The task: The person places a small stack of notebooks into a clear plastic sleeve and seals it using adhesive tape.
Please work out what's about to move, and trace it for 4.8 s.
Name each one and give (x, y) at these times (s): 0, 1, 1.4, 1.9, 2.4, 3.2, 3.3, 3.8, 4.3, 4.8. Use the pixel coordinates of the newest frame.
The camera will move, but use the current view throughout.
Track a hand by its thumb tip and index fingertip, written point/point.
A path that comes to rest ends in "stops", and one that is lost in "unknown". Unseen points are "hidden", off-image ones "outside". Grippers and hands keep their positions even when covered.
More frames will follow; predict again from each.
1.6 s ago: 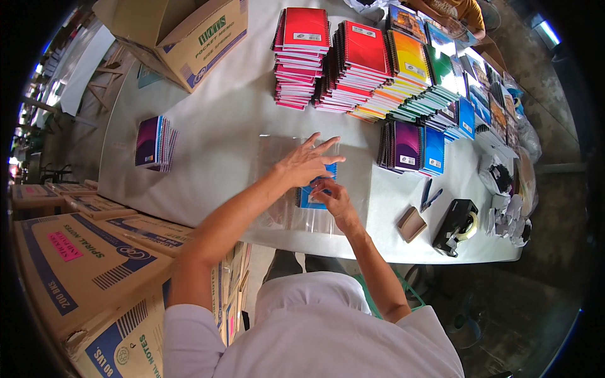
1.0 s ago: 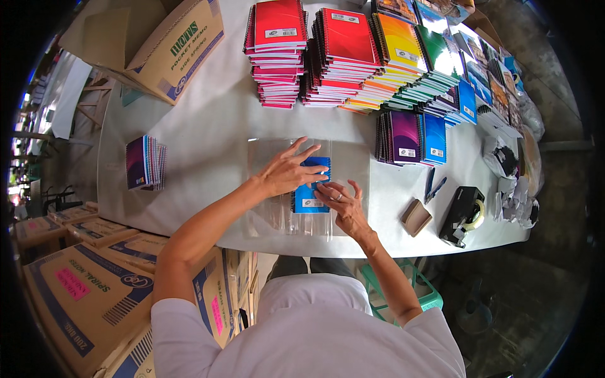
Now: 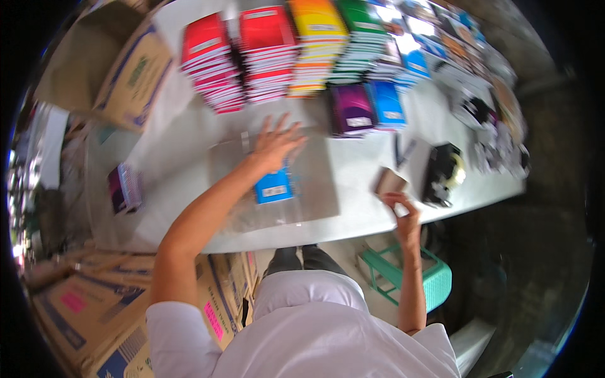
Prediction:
small stack of notebooks with blue cover: (272, 180) (272, 175) (277, 176) (279, 179) (278, 183) (289, 176) (289, 176) (287, 175) (287, 177) (292, 175)
clear plastic sleeve: (273, 189) (273, 182) (279, 186) (281, 190) (278, 176) (289, 176) (289, 176) (287, 174) (287, 177) (294, 176)
left hand: (272, 165)/(304, 138) (268, 175)/(300, 135) (276, 171)/(306, 131) (277, 166)/(301, 131) (265, 186)/(262, 168) (279, 198)/(282, 178) (279, 194)/(284, 179) (281, 175)/(282, 151) (277, 188)/(286, 161) (274, 192)/(284, 167)
right hand: (385, 205)/(385, 199) (430, 221)/(434, 223) (283, 180)/(294, 176) (284, 186)/(302, 174) (280, 185)/(295, 156) (298, 200)/(302, 181) (297, 196)/(299, 181) (296, 178)/(295, 161) (299, 179)/(288, 168) (449, 184)/(454, 181)

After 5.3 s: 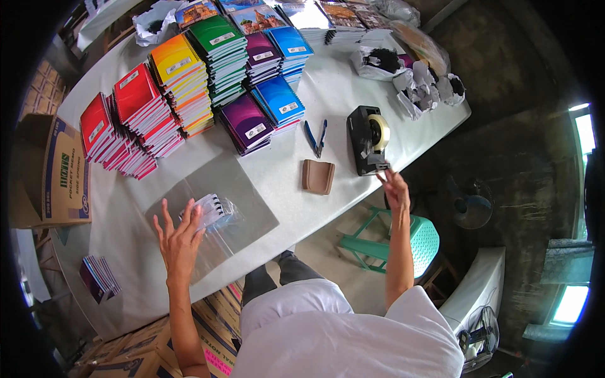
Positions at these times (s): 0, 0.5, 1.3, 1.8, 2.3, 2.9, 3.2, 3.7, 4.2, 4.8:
clear plastic sleeve: (210, 212) (209, 214) (207, 214) (195, 219) (203, 211) (209, 204) (214, 204) (211, 200) (210, 201) (214, 205)
left hand: (199, 233)/(198, 206) (206, 229)/(203, 205) (200, 203)/(186, 176) (193, 253)/(154, 229) (192, 207)/(165, 179) (186, 236)/(170, 217) (211, 232)/(201, 213) (211, 219)/(209, 206) (209, 209)/(206, 195) (206, 211)/(215, 195)
right hand: (396, 175)/(390, 171) (219, 214)/(222, 223) (214, 240)/(223, 236) (216, 216)/(193, 192) (237, 215)/(217, 207) (247, 205)/(239, 190) (233, 221)/(224, 202) (222, 212)/(221, 201) (215, 200)/(215, 183) (222, 202)/(209, 197)

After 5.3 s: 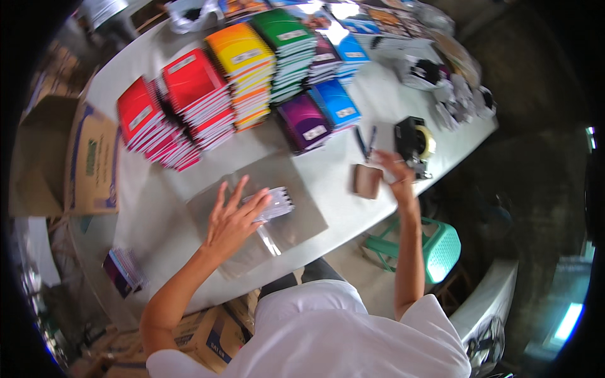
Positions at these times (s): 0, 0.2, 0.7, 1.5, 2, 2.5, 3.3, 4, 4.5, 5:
small stack of notebooks with blue cover: (270, 204) (274, 204) (275, 205) (273, 205) (274, 208) (285, 224) (114, 274) hidden hidden (125, 265)
clear plastic sleeve: (270, 204) (272, 204) (272, 205) (275, 204) (277, 207) (289, 225) (117, 274) hidden hidden hidden
left hand: (256, 225)/(266, 198) (253, 223)/(267, 196) (251, 224)/(265, 196) (264, 225)/(272, 190) (276, 231)/(275, 180) (281, 246)/(290, 206) (228, 178)/(229, 141) (302, 165)/(316, 143) (328, 140)/(341, 117) (307, 152)/(307, 127)
right hand: (374, 173)/(372, 161) (434, 167)/(433, 167) (429, 189)/(426, 188) (276, 220)/(277, 227) (275, 221)/(276, 227) (307, 210)/(299, 217) (119, 269)/(122, 246) (346, 146)/(345, 144) (371, 91)/(366, 84) (335, 75)/(322, 63)

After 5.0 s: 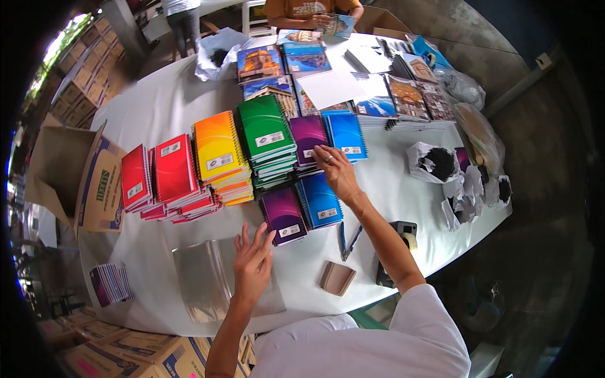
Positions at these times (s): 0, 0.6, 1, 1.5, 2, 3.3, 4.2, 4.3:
stack of assorted spiral notebooks: hidden hidden hidden hidden (249, 245) (243, 238) (211, 256) (213, 261)
purple spiral notebook: (309, 138) (309, 135) (322, 251) (268, 237) hidden hidden hidden hidden
blue spiral notebook: (320, 199) (320, 199) (320, 199) (327, 200) (249, 244) hidden hidden hidden
green spiral notebook: (264, 125) (264, 125) (264, 125) (264, 125) (264, 125) (239, 231) (217, 254) (221, 265)
yellow spiral notebook: (216, 145) (216, 145) (216, 145) (216, 145) (216, 145) (216, 138) (201, 253) (210, 267)
red spiral notebook: (174, 167) (174, 167) (174, 167) (174, 167) (174, 167) (174, 167) (155, 235) (157, 255)
left hand: (270, 252)/(272, 232) (290, 202)/(295, 192) (292, 216)/(334, 216) (255, 235)/(267, 227) (236, 242)/(250, 235) (218, 231)/(239, 222) (172, 248)/(205, 234) (172, 249)/(205, 235)
right hand: (325, 167)/(314, 152) (328, 150)/(317, 139) (334, 222)/(325, 222) (333, 202)/(341, 201) (295, 219)/(309, 209) (240, 141)/(253, 129) (180, 222)/(161, 226) (176, 229)/(160, 236)

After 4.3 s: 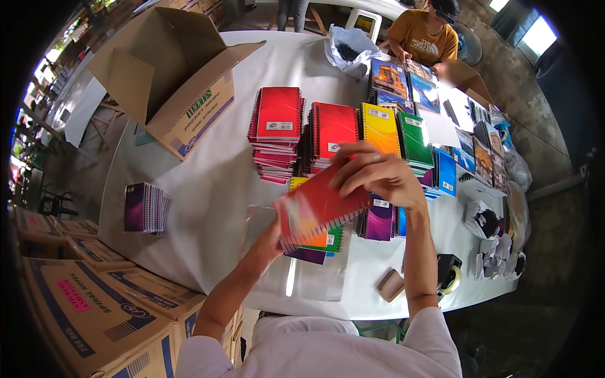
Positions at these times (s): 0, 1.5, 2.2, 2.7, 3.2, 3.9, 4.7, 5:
stack of assorted spiral notebooks: (312, 232) (329, 242) (361, 238) (380, 239) (380, 235) (345, 245) (358, 256) (355, 259)
red spiral notebook: (279, 112) (337, 239) (378, 212) (398, 209) hidden hidden hidden hidden
purple spiral notebook: (380, 218) (394, 239) (363, 242) hidden hidden hidden hidden hidden
blue spiral notebook: (402, 222) (402, 222) (415, 217) (384, 243) (368, 237) hidden hidden hidden
blue spiral notebook: (446, 173) (446, 173) (446, 173) (448, 175) (395, 238) hidden hidden hidden
left hand: (274, 204)/(309, 204) (316, 239)/(328, 234) (351, 234)/(356, 228) (364, 234)/(375, 228) (366, 237)/(368, 220) (340, 264)/(336, 231) (345, 268)/(345, 236) (339, 270)/(344, 240)
right hand: (350, 187)/(335, 186) (415, 247)/(407, 244) (416, 222)/(424, 224) (444, 189)/(456, 194) (396, 251)/(407, 235) (349, 266)/(367, 238) (352, 276)/(370, 247) (349, 276)/(366, 250)

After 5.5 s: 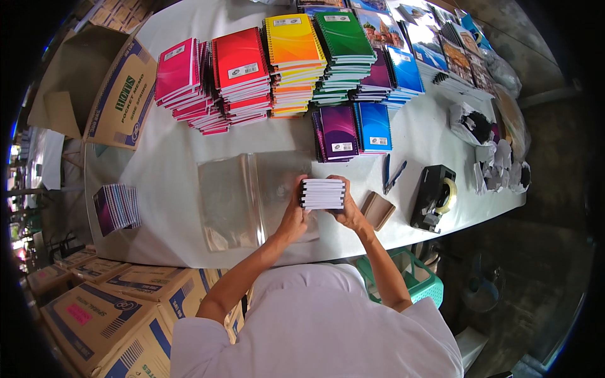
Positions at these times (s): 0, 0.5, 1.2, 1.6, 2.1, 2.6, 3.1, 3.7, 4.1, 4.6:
clear plastic sleeve: (255, 199) (255, 199) (255, 199) (255, 199) (260, 200) (258, 201) (242, 205) (242, 203) stops
stack of assorted spiral notebooks: (322, 194) (305, 192) (265, 196) (265, 196) (266, 197) (265, 196) (265, 196) (257, 195) (258, 196) (261, 198)
left hand: (310, 204)/(304, 175) (288, 209)/(277, 180) (253, 198)/(251, 188) (241, 211)/(239, 195) (245, 206)/(246, 197) (253, 204)/(245, 188) (249, 193)/(237, 182) (257, 197)/(243, 177) (271, 202)/(240, 176) (263, 204)/(240, 177)
right hand: (322, 208)/(333, 175) (304, 210)/(313, 174) (267, 198)/(281, 183) (314, 196)/(327, 193) (316, 199)/(327, 197) (321, 203)/(325, 200) (286, 208)/(287, 209) (268, 211)/(269, 197) (280, 225)/(270, 212) (260, 146)/(256, 139)

